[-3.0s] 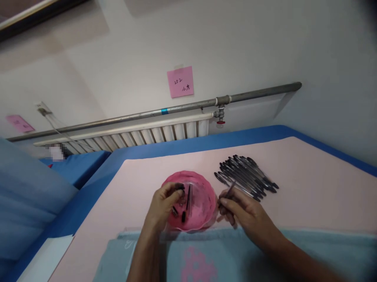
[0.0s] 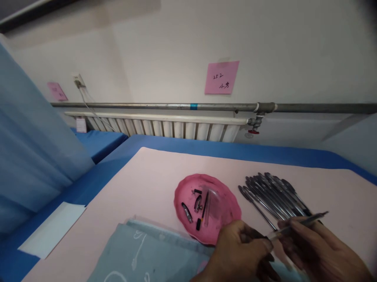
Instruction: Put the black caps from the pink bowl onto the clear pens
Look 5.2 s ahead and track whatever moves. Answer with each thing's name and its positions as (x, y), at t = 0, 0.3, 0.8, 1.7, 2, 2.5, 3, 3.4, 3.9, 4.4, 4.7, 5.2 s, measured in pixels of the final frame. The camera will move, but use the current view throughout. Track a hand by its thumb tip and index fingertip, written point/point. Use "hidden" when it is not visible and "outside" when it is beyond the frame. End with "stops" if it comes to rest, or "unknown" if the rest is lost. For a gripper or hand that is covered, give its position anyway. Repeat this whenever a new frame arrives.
clear pen with black ink: (295, 226) (296, 226) (296, 225) (283, 238) (255, 248) (251, 251) (257, 257) (250, 248) (251, 247) (256, 226) stops
black pen cap with clip: (197, 204) (197, 204) (197, 204) (197, 204) (197, 204) (197, 204) (197, 204) (197, 204) (197, 204) (197, 204) (197, 198) (195, 188)
short black pen sleeve: (199, 224) (199, 224) (199, 224) (218, 211) (226, 206) (232, 212) (236, 219) (229, 212) (232, 213) (248, 200) stops
left hand: (274, 236)/(262, 239) (270, 231)/(271, 250) (278, 242)/(272, 250) (213, 210)/(212, 212) (230, 208)/(225, 204) (235, 214)/(233, 209) (240, 216)/(234, 214) (234, 209)/(226, 209) (230, 206)/(226, 207) (193, 196)/(195, 196) (196, 197)/(195, 196) (197, 193)/(194, 187)

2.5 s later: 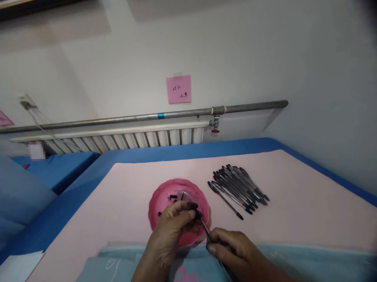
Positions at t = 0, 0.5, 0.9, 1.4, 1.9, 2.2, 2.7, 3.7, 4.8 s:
clear pen with black ink: (212, 239) (216, 243) (210, 236) (211, 235) (216, 215) (216, 217) (215, 216) (212, 219) (213, 218)
black pen cap with clip: (173, 209) (173, 209) (173, 209) (173, 209) (173, 209) (170, 204) (165, 195) hidden hidden
short black pen sleeve: (195, 209) (199, 214) (192, 209) (196, 210) (208, 194) (208, 195) (208, 194) (203, 197) (203, 198)
left hand: (196, 210)/(196, 206) (200, 211)/(197, 210) (195, 206)/(192, 207) (192, 204)/(191, 206) (167, 203)/(170, 201) (170, 202)/(170, 202) (166, 199)/(165, 194) (174, 204)/(177, 206) (176, 208)/(180, 207)
right hand: (209, 244)/(218, 255) (209, 239)/(213, 246) (209, 238)/(213, 247) (210, 233)/(215, 241) (214, 221)/(218, 225) (215, 222)/(218, 226) (215, 220)/(215, 226) (212, 224)/(213, 229) (213, 224)/(213, 228)

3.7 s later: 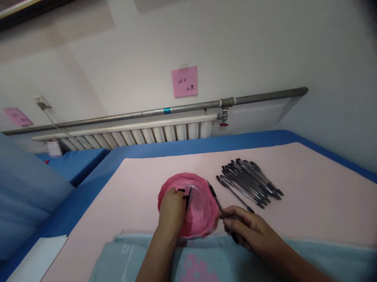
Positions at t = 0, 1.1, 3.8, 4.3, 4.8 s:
short black pen sleeve: (213, 191) (213, 191) (210, 201) (209, 205) (211, 203)
left hand: (183, 198)/(186, 199) (185, 201)/(189, 200) (202, 191)/(203, 196) stops

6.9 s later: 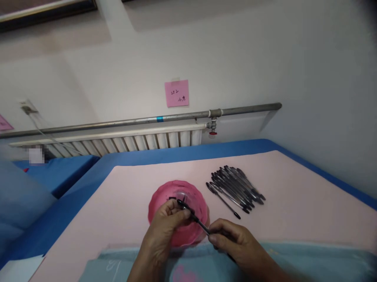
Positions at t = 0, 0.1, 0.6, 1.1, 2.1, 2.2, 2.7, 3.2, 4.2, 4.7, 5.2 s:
clear pen with black ink: (206, 230) (209, 230) (220, 204) (219, 199) (219, 203) stops
clear pen barrel: (182, 211) (182, 211) (182, 211) (182, 211) (182, 211) (182, 211) (182, 211) (181, 205) (186, 194) (208, 212) (215, 217)
black ink refill: (181, 210) (181, 210) (181, 210) (181, 210) (181, 210) (181, 210) (181, 210) (181, 204) (211, 211) (255, 191) (257, 195)
black pen cap with clip: (184, 206) (189, 207) (209, 193) stops
black pen cap with clip: (170, 208) (170, 208) (170, 208) (181, 211) (215, 220) (218, 216) (216, 216) (211, 232) stops
left hand: (191, 209)/(188, 206) (197, 213)/(193, 210) (158, 192)/(157, 192) (173, 207)/(174, 205) (216, 229)/(219, 225) (199, 215)/(201, 209) (181, 218)/(178, 213) (179, 214)/(176, 212) (196, 207)/(193, 204) (203, 228)/(209, 224) (203, 228)/(212, 227)
right hand: (209, 235)/(210, 239) (209, 236)/(211, 241) (225, 209)/(229, 216) (228, 206)/(230, 210) (211, 217)/(214, 226) (215, 213)/(214, 220) (212, 218)/(214, 222) (213, 225)/(210, 220) (215, 221)/(217, 230) (245, 196)/(250, 193) (245, 199)/(249, 196)

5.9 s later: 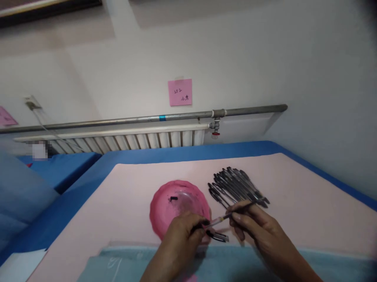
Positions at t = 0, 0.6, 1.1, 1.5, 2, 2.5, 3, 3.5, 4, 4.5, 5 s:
clear pen barrel: (211, 224) (211, 216) (228, 216) (220, 221) (206, 236) (207, 238) (210, 239) (215, 241) (222, 229) (219, 234) (216, 240)
black ink refill: (237, 211) (213, 212) (228, 212) (219, 218) (203, 235) (204, 237) (209, 236) (214, 240) (223, 230) (219, 234) (215, 240)
short black pen sleeve: (174, 198) (174, 198) (177, 199) (181, 200) (186, 202) (188, 207) (193, 210) (202, 217) (208, 203) (203, 212) (200, 219)
left hand: (202, 228)/(215, 230) (204, 229)/(214, 228) (176, 199)/(181, 193) (174, 202)/(178, 201) (185, 196)/(186, 199) (189, 199)/(189, 204) (195, 204)/(195, 208) (204, 211)/(203, 217) (167, 206)/(171, 207) (183, 206)/(185, 208) (189, 209)/(191, 206)
right hand: (233, 209)/(232, 209) (230, 209)/(223, 204) (225, 204)/(223, 209) (214, 219)/(212, 218) (208, 246)/(211, 258) (207, 244)/(207, 254) (207, 241)/(211, 252) (208, 235)/(212, 247) (214, 220)/(217, 231) (213, 231)/(216, 242) (213, 240)/(209, 249)

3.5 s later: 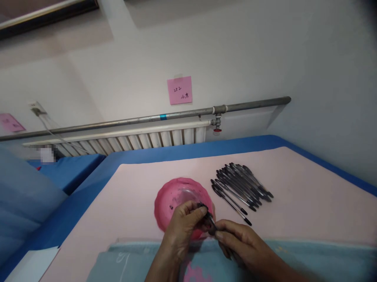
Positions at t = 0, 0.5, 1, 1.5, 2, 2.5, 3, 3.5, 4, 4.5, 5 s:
clear pen barrel: (218, 233) (224, 221) (221, 226) (218, 232) (216, 234) (215, 232) (215, 233) (214, 228) (213, 228) (215, 230) (226, 233)
black ink refill: (216, 230) (222, 218) (219, 223) (215, 228) (213, 231) (212, 228) (212, 229) (212, 225) (211, 225) (212, 227) (223, 230)
black pen cap with clip: (217, 229) (217, 229) hidden hidden hidden hidden hidden hidden hidden hidden (210, 209)
short black pen sleeve: (206, 212) (212, 198) (207, 207) (204, 215) (201, 218) (202, 217) (201, 216) (203, 212) (204, 214) (205, 213) hidden
left hand: (208, 206)/(207, 212) (172, 203)/(176, 204) (187, 202)/(189, 204) (192, 205)/(194, 202) (193, 207)/(196, 203) (196, 206)/(194, 201) (196, 204)/(193, 197) (200, 201)/(201, 202) (200, 201)/(201, 204) (202, 204)/(201, 205) (209, 208)/(211, 206)
right hand: (213, 230)/(217, 241) (218, 215)/(222, 225) (217, 225)/(220, 236) (217, 235)/(214, 243) (216, 238)/(214, 248) (214, 236)/(214, 245) (213, 232)/(214, 245) (212, 232)/(215, 246) (213, 233)/(215, 246) (213, 232)/(217, 248) (221, 218)/(225, 235)

